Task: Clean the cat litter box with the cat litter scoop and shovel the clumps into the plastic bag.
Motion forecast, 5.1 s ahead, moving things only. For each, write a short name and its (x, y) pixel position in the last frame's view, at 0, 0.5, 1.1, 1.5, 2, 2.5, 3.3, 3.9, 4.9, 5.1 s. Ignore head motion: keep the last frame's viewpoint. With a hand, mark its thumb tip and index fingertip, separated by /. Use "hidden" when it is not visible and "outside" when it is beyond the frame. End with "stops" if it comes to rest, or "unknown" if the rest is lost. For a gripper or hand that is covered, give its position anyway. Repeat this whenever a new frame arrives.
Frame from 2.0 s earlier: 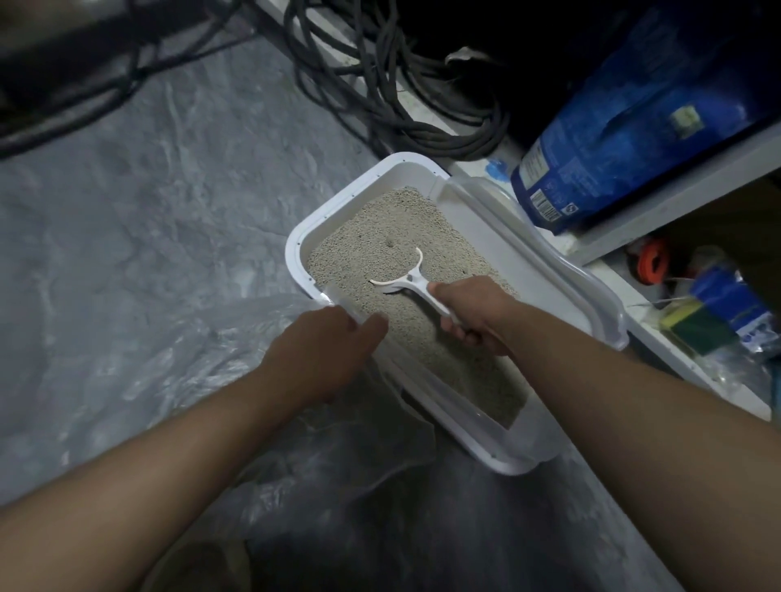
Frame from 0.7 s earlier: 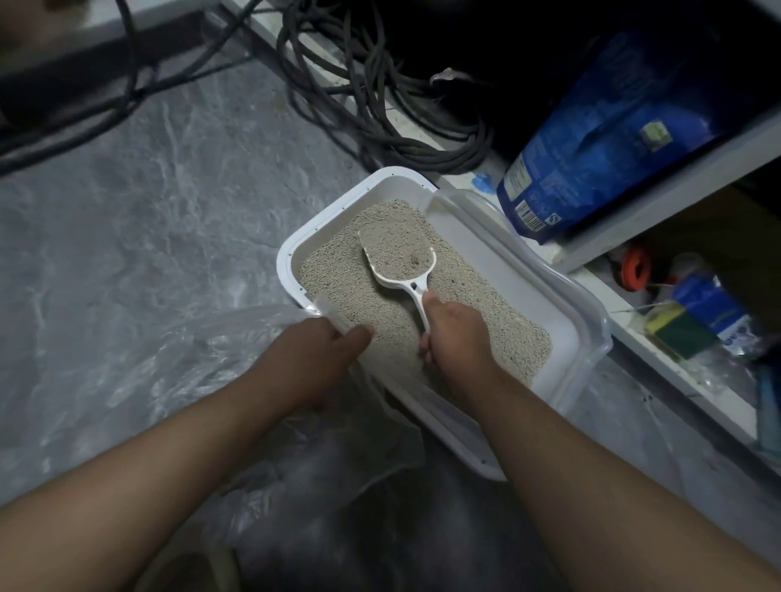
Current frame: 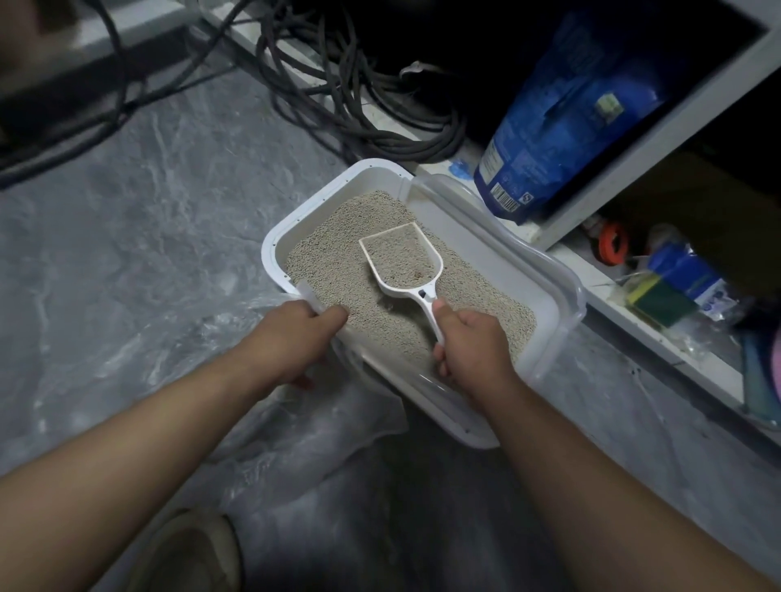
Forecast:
white slotted litter scoop: (416, 283) (423, 284) (418, 285) (414, 286) (419, 276) (397, 263) (329, 344) (320, 380) (325, 363) (330, 358)
clear plastic bag: (238, 391) (239, 386) (242, 391) (238, 392) (231, 393) (204, 389) (223, 390) (222, 382) (231, 363) (230, 365)
left hand: (347, 306)/(340, 331) (347, 308)/(340, 331) (345, 307)/(340, 334) (345, 306)/(338, 334) (353, 295)/(335, 328) (299, 356)/(305, 334) (263, 377)/(260, 316) (260, 450)/(241, 364) (273, 403)/(226, 357) (290, 404)/(244, 350)
right hand: (437, 297)/(437, 337) (442, 299)/(437, 337) (440, 301)/(434, 338) (437, 301)/(434, 339) (440, 293)/(439, 333) (426, 284)/(431, 319) (363, 370)/(376, 400) (344, 401)/(355, 390) (345, 388)/(371, 390) (351, 380)/(377, 381)

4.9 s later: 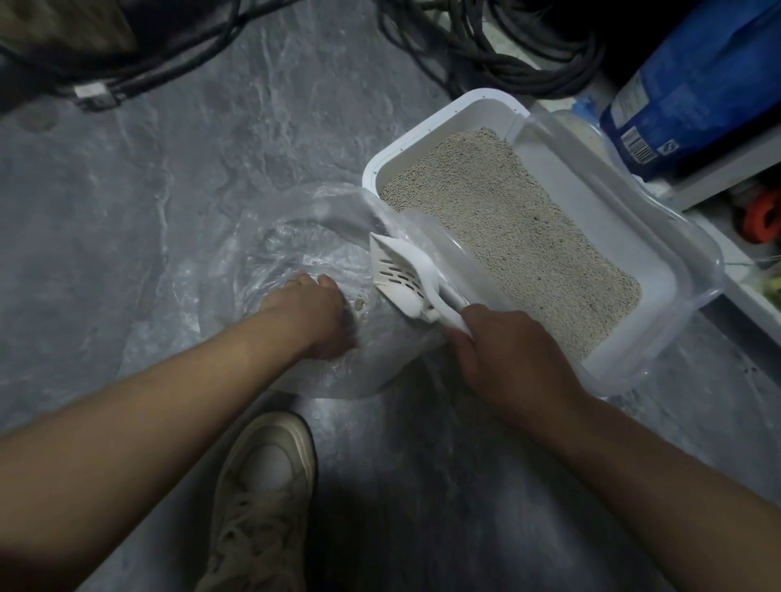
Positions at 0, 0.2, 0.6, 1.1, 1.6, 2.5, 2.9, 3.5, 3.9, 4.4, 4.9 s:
white slotted litter scoop: (423, 297) (430, 293) (456, 235) (581, 244) (616, 234) (641, 292) (596, 341) (561, 330) (621, 281) (598, 340) (579, 324)
left hand: (359, 331)/(318, 281) (377, 334)/(335, 277) (374, 282)/(349, 255) (473, 191)/(415, 262) (442, 226)/(413, 267) (425, 235)/(410, 270) (420, 239)/(408, 273) stops
right hand: (443, 324)/(465, 331) (451, 317)/(473, 324) (496, 271)/(506, 309) (615, 266)/(617, 298) (640, 256)/(653, 272) (695, 277)/(711, 303) (619, 331)/(635, 349) (583, 339)/(584, 367) (654, 286)/(672, 291) (627, 331)/(642, 346) (607, 324)/(622, 354)

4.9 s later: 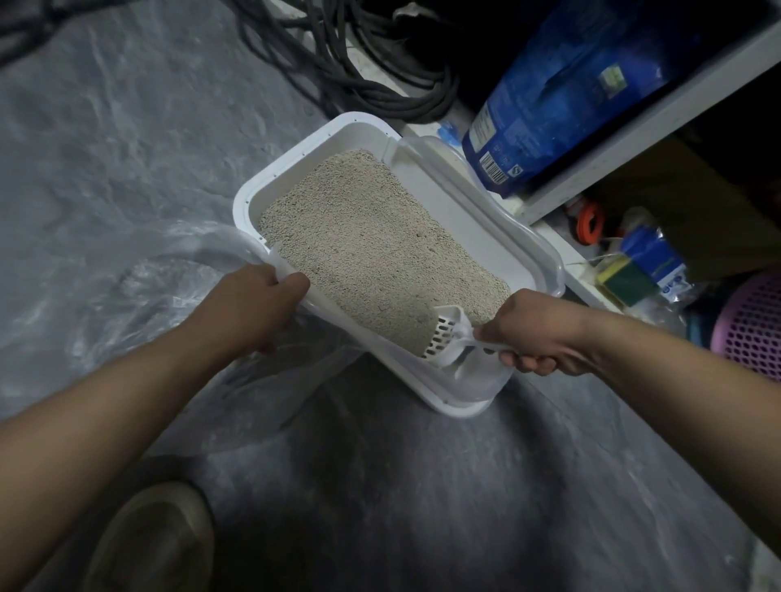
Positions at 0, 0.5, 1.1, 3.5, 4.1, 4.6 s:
white slotted litter scoop: (459, 337) (433, 327) (397, 310) (330, 255) (332, 248) (364, 244)
left hand: (302, 277)/(295, 309) (304, 276)/(299, 306) (299, 277)/(298, 306) (285, 283)/(280, 301) (288, 278)/(287, 298) (289, 279)/(286, 290)
right hand: (481, 334)/(495, 359) (451, 325)/(471, 347) (412, 309)/(430, 342) (351, 268)/(349, 300) (356, 264)/(352, 295) (389, 268)/(377, 289)

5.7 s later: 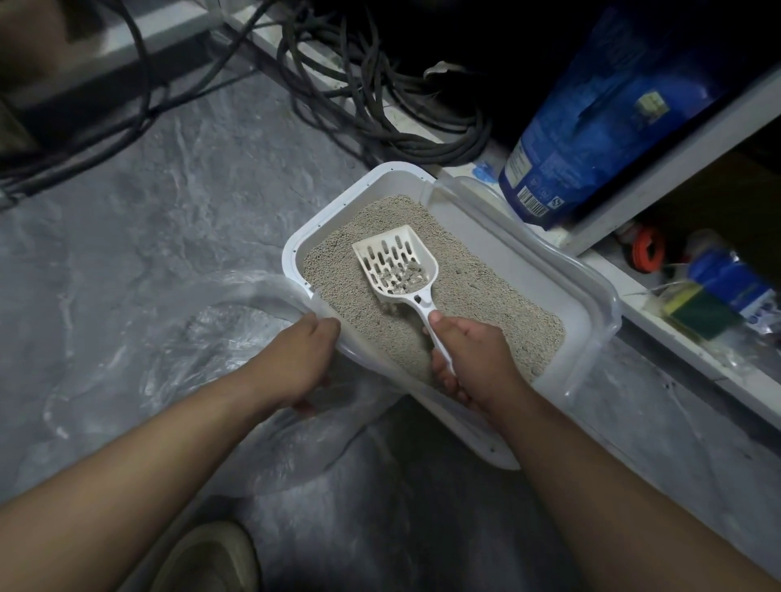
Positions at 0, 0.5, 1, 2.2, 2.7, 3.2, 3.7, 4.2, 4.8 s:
white slotted litter scoop: (411, 289) (406, 290) (419, 285) (359, 307) (344, 345) (325, 400) (339, 388) (347, 389) (347, 368)
clear plastic bag: (238, 372) (236, 372) (237, 374) (228, 386) (243, 382) (248, 382) (251, 386) (251, 383) (238, 385)
left hand: (335, 320)/(338, 334) (329, 327)/(334, 339) (337, 310)/(333, 332) (321, 328)/(313, 352) (265, 357)/(282, 342) (274, 414)/(267, 375) (295, 462)/(256, 379) (300, 449)/(251, 374) (312, 416)/(273, 373)
right hand: (434, 312)/(424, 338) (432, 312)/(421, 336) (443, 309)/(433, 335) (401, 343)/(391, 372) (385, 380)/(384, 416) (357, 430)/(365, 426) (371, 424)/(387, 424) (379, 420)/(396, 427) (379, 409)/(391, 420)

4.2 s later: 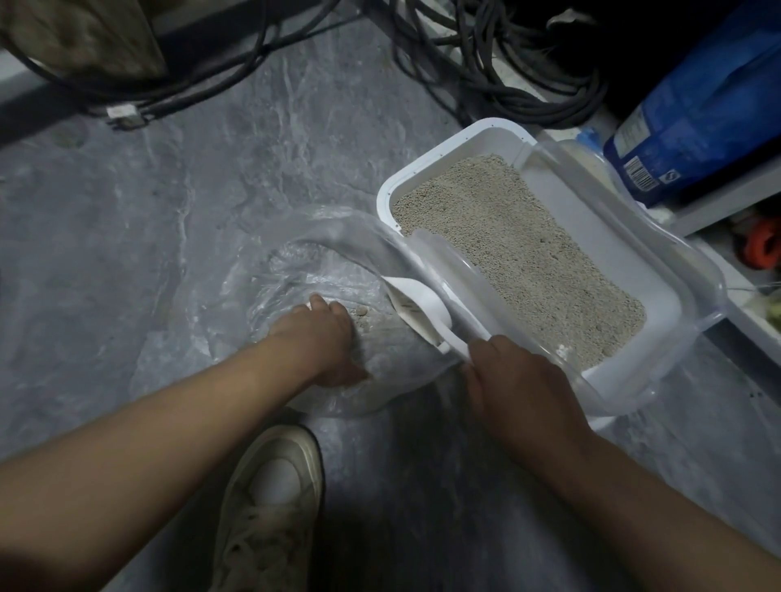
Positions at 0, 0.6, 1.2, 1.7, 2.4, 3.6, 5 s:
white slotted litter scoop: (432, 326) (440, 304) (586, 253) (610, 234) (563, 261) (457, 200) (564, 340)
clear plastic bag: (336, 311) (327, 309) (328, 301) (331, 291) (327, 293) (325, 299) (331, 301)
left hand: (373, 377)/(334, 305) (391, 348)/(355, 306) (443, 222)/(426, 275) (462, 241)/(451, 277) (446, 254)/(437, 289) (437, 259)/(428, 288) (437, 257)/(435, 292)
right hand: (461, 358)/(474, 369) (467, 345)/(475, 359) (606, 287)/(607, 322) (644, 267)/(640, 268) (598, 291)/(595, 287) (499, 207)/(487, 191) (585, 341)/(599, 367)

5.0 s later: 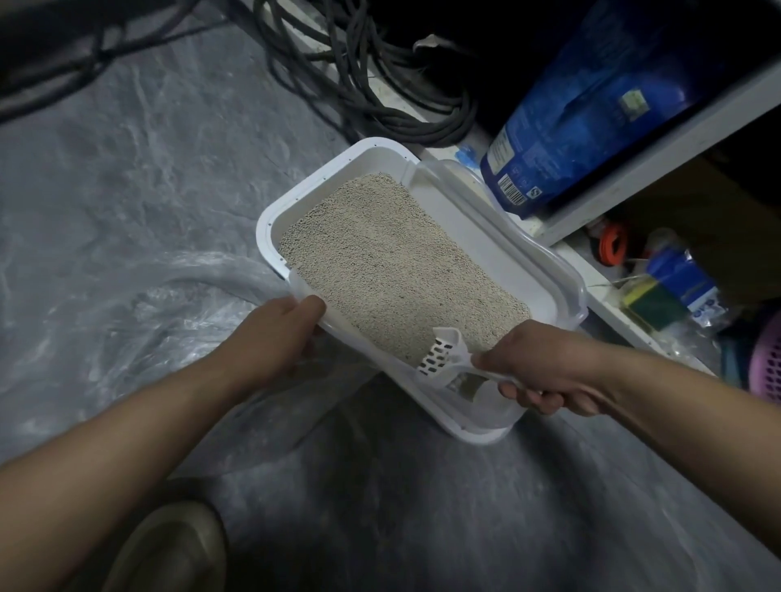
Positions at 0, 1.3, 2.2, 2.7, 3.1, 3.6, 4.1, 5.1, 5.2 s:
white slotted litter scoop: (456, 361) (347, 286) (347, 279) (348, 275) (354, 270) (378, 266) (393, 277) (403, 283) (406, 281)
clear plastic bag: (201, 360) (190, 364) stops
right hand: (474, 361)/(488, 384) (357, 297)/(363, 319) (359, 284)/(376, 315) (361, 279)/(378, 312) (369, 278)/(386, 313) (396, 279)/(405, 317) (409, 293)/(418, 332) (419, 300)/(426, 339) (420, 300)/(428, 338)

